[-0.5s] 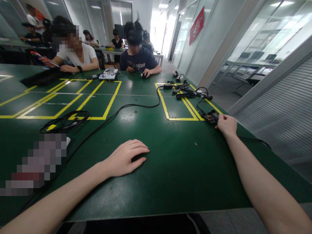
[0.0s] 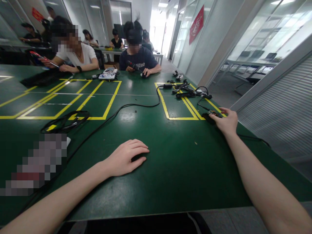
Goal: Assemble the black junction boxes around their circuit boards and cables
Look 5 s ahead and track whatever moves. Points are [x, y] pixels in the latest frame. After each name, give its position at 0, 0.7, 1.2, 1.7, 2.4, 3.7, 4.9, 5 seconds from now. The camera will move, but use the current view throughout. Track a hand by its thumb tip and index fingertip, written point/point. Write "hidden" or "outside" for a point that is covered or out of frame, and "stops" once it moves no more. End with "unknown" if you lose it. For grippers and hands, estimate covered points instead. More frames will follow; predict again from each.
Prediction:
black junction box base: [208, 118] [180, 123] [155, 167] [155, 167] [154, 158] stops
circuit board with black power cables: [214, 114] [186, 120] [154, 155] [154, 150] [152, 148] [154, 151] stops
left hand: [146, 158]/[150, 155] [146, 156]/[151, 152] [150, 162]/[154, 146] [148, 160]/[151, 140] [142, 148]/[145, 145] [142, 150]/[146, 149] [142, 154]/[146, 153] [142, 153]/[146, 153]
right hand: [210, 114]/[217, 110] [181, 123]/[182, 119] [154, 162]/[147, 153] [152, 154]/[148, 147] [155, 151]/[153, 145] [165, 149]/[157, 147] [164, 152]/[156, 150] [164, 152]/[157, 148]

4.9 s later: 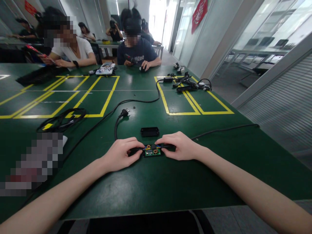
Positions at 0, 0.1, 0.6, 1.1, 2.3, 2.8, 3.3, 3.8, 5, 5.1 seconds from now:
black junction box lid: [150, 131] [150, 131] [150, 131] [150, 131] [152, 139] [152, 139] [153, 141] [153, 149] [153, 151] [153, 152]
left hand: [140, 151]/[145, 150] [141, 151]/[145, 150] [143, 150]/[146, 151] [146, 156]/[145, 153] [147, 157]/[147, 143] [146, 156]/[147, 145] [146, 156]/[142, 150] [146, 155]/[143, 150] [148, 156]/[149, 149] [149, 156]/[149, 147]
right hand: [163, 149]/[155, 147] [163, 149]/[155, 145] [166, 149]/[168, 151] [163, 149]/[166, 151] [159, 142]/[155, 134] [159, 143]/[157, 136] [159, 146]/[159, 140] [160, 152]/[158, 148] [155, 155]/[151, 149] [156, 155]/[151, 149]

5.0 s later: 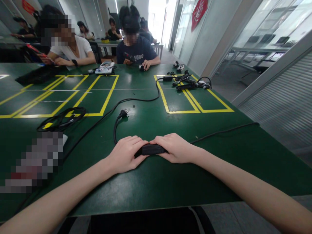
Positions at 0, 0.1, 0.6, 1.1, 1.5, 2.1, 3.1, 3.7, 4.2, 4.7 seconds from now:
black junction box lid: [153, 149] [153, 150] [153, 149] [153, 149] [150, 150] [148, 147] [153, 141] [213, 97] hidden hidden
black junction box base: [153, 153] [153, 154] [153, 153] [153, 153] [151, 155] [148, 153] [152, 148] [212, 101] hidden hidden
left hand: [149, 154]/[149, 147] [149, 154]/[149, 145] [149, 154]/[150, 146] [151, 155]/[152, 144] [153, 157]/[147, 149] [150, 155]/[143, 148] [149, 151]/[147, 133] [148, 156]/[147, 135] [147, 154]/[146, 137] [147, 153]/[146, 138]
right hand: [155, 153]/[151, 147] [156, 153]/[151, 147] [153, 155]/[158, 148] [152, 156]/[154, 146] [154, 155]/[149, 144] [154, 153]/[147, 144] [155, 148]/[143, 139] [205, 100]/[212, 89] unknown

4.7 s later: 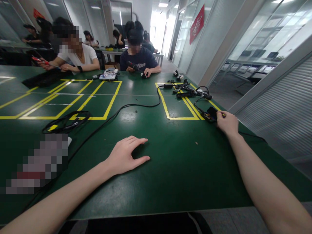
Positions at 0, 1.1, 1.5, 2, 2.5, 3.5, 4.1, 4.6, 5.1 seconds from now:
black junction box base: hidden [202, 117] [161, 139] [153, 160] [153, 160] [153, 160] [153, 160] [153, 157] [151, 151]
circuit board with black power cables: hidden [209, 116] [164, 133] [154, 150] [153, 149] [151, 148] [150, 142] [152, 153] [151, 146]
left hand: [149, 157]/[148, 142] [148, 155]/[149, 144] [147, 152]/[149, 141] [147, 158]/[150, 141] [151, 164]/[151, 140] [146, 148]/[147, 145] [138, 142]/[141, 142] [139, 152]/[141, 153] [140, 146]/[143, 147]

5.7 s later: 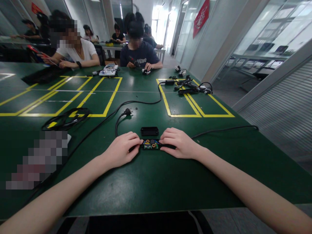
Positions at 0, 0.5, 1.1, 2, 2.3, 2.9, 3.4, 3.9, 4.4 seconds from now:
black junction box lid: [150, 131] [150, 133] [152, 136] [151, 138] [152, 145] [152, 148] [151, 149] [152, 151] [150, 148]
black junction box base: [151, 148] [152, 148] [152, 151] [152, 151] [152, 151] [152, 153] stops
left hand: [139, 145]/[142, 148] [144, 152]/[144, 136] [143, 153]/[146, 142] [144, 152]/[145, 145] [144, 152]/[139, 150] [146, 154]/[146, 146] [149, 155]/[147, 150] [151, 156]/[148, 149] [151, 151]/[151, 151]
right hand: [160, 148]/[160, 148] [157, 137]/[155, 138] [158, 139]/[152, 133] [158, 136]/[154, 135] [160, 134]/[155, 137] [157, 152]/[148, 144] [153, 154]/[150, 147] [152, 158]/[152, 149] [158, 149]/[148, 143]

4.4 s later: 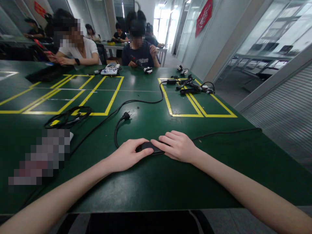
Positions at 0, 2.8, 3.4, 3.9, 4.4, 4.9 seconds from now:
black junction box lid: [152, 147] [214, 111] [220, 111] hidden hidden hidden
black junction box base: [153, 152] [213, 114] [214, 116] [212, 114] stops
left hand: [153, 150]/[153, 150] [143, 144]/[147, 141] [143, 145]/[147, 143] stops
right hand: [160, 149]/[150, 142] [210, 114]/[213, 109] [222, 107]/[219, 113] [213, 112]/[221, 106] [212, 113]/[217, 112] [211, 114]/[215, 110]

